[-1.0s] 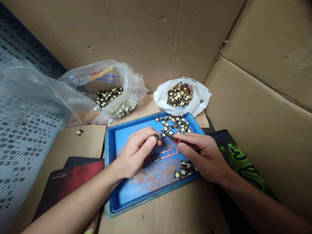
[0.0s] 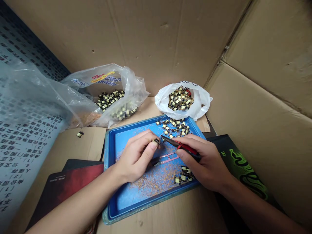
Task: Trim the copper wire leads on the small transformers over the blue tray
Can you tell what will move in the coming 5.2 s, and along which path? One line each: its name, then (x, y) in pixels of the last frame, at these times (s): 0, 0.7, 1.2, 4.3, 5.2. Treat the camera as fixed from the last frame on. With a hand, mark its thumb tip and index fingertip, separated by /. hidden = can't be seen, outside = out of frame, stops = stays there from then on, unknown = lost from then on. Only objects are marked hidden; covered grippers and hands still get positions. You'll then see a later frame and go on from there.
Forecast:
left hand: (158, 145)/(158, 152) (159, 144)/(160, 150) (159, 145)/(161, 151) (154, 146)/(152, 155) (156, 147)/(151, 156)

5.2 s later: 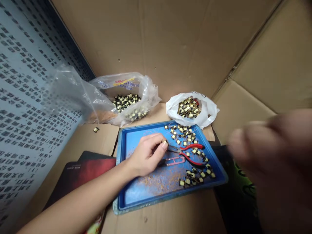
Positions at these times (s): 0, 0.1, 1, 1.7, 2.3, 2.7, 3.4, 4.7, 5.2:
small yellow and black transformer: (165, 143) (165, 145) (176, 145) (176, 148) (176, 147) (176, 149) stops
left hand: (168, 145)/(162, 154) (169, 146)/(162, 156) (175, 147)/(181, 146) (177, 149)/(175, 161) (178, 149)/(173, 161) (179, 151)/(169, 162) (180, 156)/(168, 165) (178, 153)/(168, 166) (179, 153)/(170, 166)

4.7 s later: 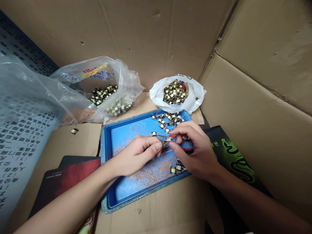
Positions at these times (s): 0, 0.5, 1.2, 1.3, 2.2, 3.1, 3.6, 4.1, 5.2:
small yellow and black transformer: (161, 144) (162, 143) (162, 144) (162, 144) (164, 146) (164, 147) (164, 149) stops
left hand: (164, 145)/(155, 159) (164, 145)/(158, 159) (164, 146)/(159, 159) (164, 146)/(158, 159) (164, 147)/(158, 161) (165, 149)/(155, 162) (167, 152)/(155, 163) stops
right hand: (174, 142)/(172, 136) (172, 142)/(174, 143) (173, 144)/(175, 143) (171, 145)/(172, 142) (169, 145)/(171, 150) (167, 148)/(168, 150) (166, 152)/(171, 153) (165, 153)/(170, 154) (168, 147)/(169, 150)

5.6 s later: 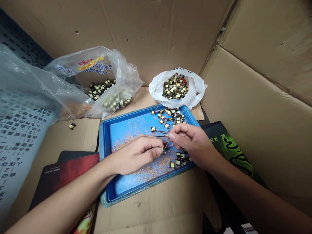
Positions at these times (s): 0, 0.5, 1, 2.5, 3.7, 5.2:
small yellow and black transformer: (163, 150) (162, 143) stops
left hand: (167, 151)/(150, 158) (165, 145)/(151, 156) (165, 147)/(151, 156) (161, 146)/(149, 156) (165, 146)/(151, 158) (164, 143)/(151, 155)
right hand: (169, 137)/(172, 141) (166, 145)/(165, 145) (167, 147)/(169, 151) (169, 142)/(170, 147) (164, 147)/(166, 147) (170, 155)/(163, 149)

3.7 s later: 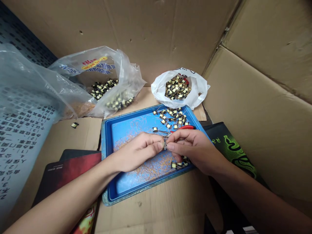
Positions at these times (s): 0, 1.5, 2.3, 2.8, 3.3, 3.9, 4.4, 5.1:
left hand: (167, 146)/(153, 157) (166, 143)/(153, 155) (166, 148)/(152, 157) (164, 146)/(152, 156) (166, 142)/(151, 155) (166, 141)/(152, 154) (167, 138)/(161, 153) (168, 141)/(159, 153)
right hand: (167, 147)/(168, 147) (172, 156)/(166, 149) (172, 146)/(171, 148) (174, 148)/(174, 152) (181, 141)/(185, 147) (175, 141)/(174, 143) (175, 140)/(177, 143) (177, 140)/(176, 140)

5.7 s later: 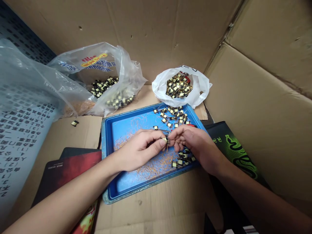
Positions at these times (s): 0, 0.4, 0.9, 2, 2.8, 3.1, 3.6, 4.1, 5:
small yellow and black transformer: (166, 140) (167, 141) (168, 144) (168, 148) (168, 149) (167, 150) (167, 151) (168, 146) (168, 148)
left hand: (169, 142)/(162, 153) (170, 144)/(161, 155) (172, 146)/(158, 157) (171, 150)/(158, 160) (169, 150)/(154, 158) (166, 152)/(154, 158) (165, 155)/(155, 160) (171, 148)/(156, 157) (170, 150)/(156, 158)
right hand: (177, 135)/(170, 139) (171, 141)/(172, 143) (171, 143)/(175, 148) (169, 148)/(174, 151) (174, 148)/(176, 152) (175, 149)/(174, 151) (172, 145)/(167, 148) (170, 145)/(171, 144) (172, 146)/(168, 146)

